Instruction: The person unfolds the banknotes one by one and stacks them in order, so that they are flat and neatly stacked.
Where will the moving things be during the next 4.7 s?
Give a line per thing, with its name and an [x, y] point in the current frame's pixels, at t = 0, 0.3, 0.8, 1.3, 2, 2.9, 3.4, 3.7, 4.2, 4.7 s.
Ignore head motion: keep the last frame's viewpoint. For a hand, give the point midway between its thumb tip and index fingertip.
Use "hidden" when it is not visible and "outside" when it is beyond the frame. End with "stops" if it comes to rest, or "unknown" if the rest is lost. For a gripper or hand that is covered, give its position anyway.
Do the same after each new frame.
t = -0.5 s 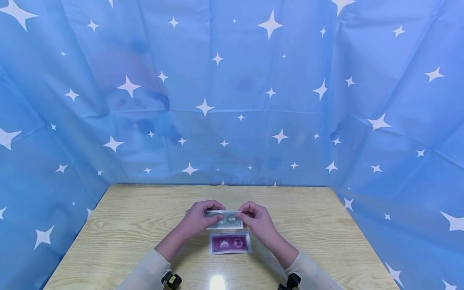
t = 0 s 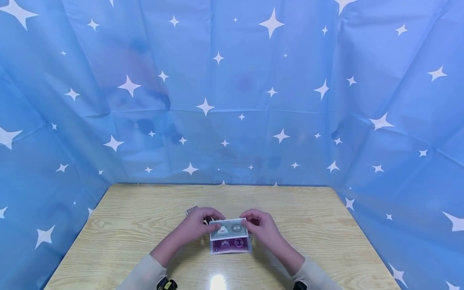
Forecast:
gray-green banknote: [228, 229] [231, 234] [231, 241] stops
left hand: [228, 224] [229, 229] [229, 236] [229, 238] [228, 239] [223, 224] [202, 209] [197, 209] [197, 213] [198, 216]
right hand: [246, 221] [248, 228] [246, 234] [247, 236] [247, 237] [244, 228] [225, 216] [214, 209] [202, 209] [203, 213]

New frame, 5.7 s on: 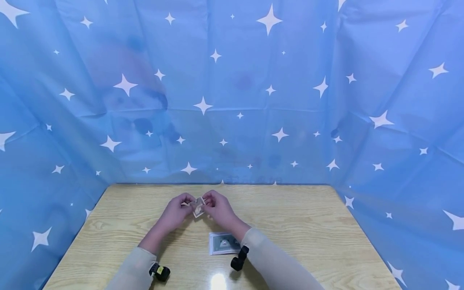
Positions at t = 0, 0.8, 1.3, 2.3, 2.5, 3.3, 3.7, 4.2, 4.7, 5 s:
tan-brown banknote: [198, 207] [208, 210] [216, 216] [223, 219] [224, 219] [228, 220] [228, 220] [224, 222] stops
left hand: [201, 205] [211, 213] [219, 212] [228, 216] stops
right hand: [207, 204] [216, 204] [223, 209] [235, 213] [235, 214] [239, 212] [239, 212] [241, 213] [243, 215] [245, 217]

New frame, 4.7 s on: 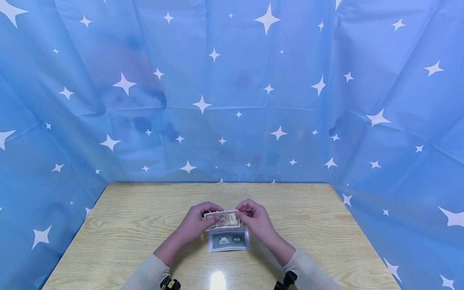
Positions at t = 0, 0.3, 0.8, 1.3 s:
tan-brown banknote: [223, 220] [224, 220] [228, 228] [228, 237]
left hand: [227, 215] [227, 216] [226, 224] [227, 233]
right hand: [242, 212] [244, 214] [248, 222] [247, 232]

